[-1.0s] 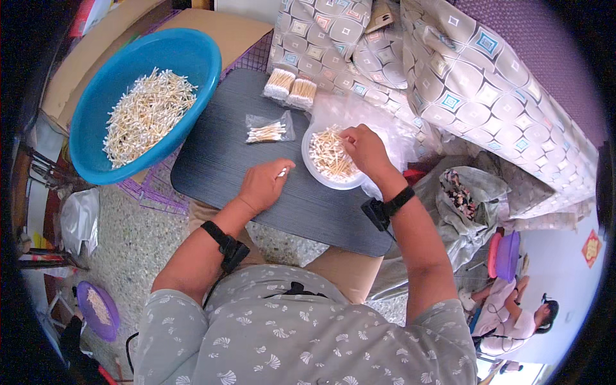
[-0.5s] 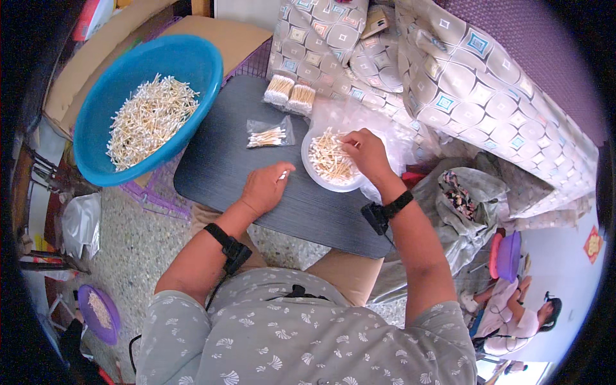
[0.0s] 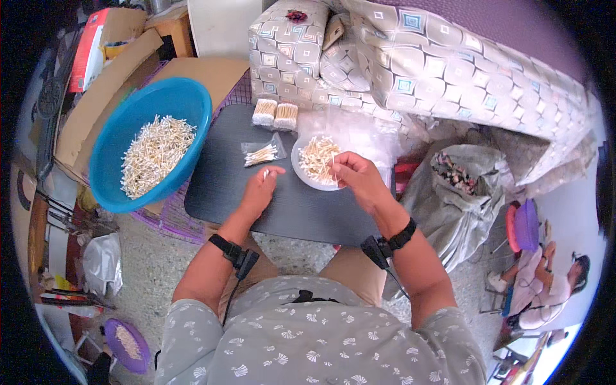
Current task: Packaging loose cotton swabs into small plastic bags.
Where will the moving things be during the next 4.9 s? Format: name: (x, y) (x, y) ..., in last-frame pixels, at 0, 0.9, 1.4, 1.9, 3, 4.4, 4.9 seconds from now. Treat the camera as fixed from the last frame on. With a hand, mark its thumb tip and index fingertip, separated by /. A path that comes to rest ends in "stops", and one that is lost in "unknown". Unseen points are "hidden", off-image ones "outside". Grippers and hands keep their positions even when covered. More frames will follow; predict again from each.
small bunch of cotton swabs: (266, 174) (292, 207) (291, 208) (292, 208) (288, 207) (279, 186) (273, 178)
single cotton swab: (334, 171) (319, 214) (319, 211) (333, 209) (319, 216) (285, 207) hidden
left hand: (278, 175)/(284, 173) (317, 211)/(323, 208) (317, 211)/(322, 208) (310, 206)/(315, 212) (313, 207)/(320, 208) (289, 180)/(305, 189) (282, 175)/(292, 177)
right hand: (336, 165)/(334, 166) (326, 225)/(320, 227) (327, 221)/(322, 221) (333, 214)/(336, 211) (323, 227)/(323, 225) unknown

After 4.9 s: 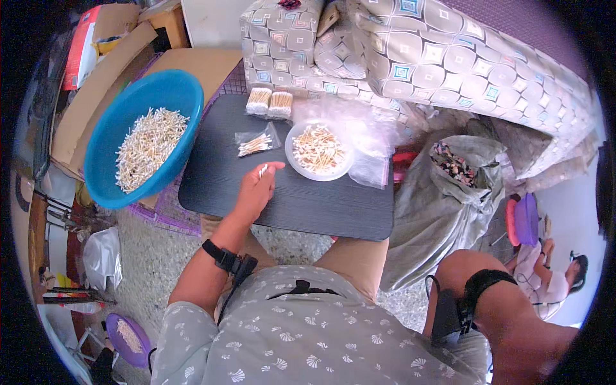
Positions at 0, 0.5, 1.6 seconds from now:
small bunch of cotton swabs: (263, 170) (267, 178) (271, 181)

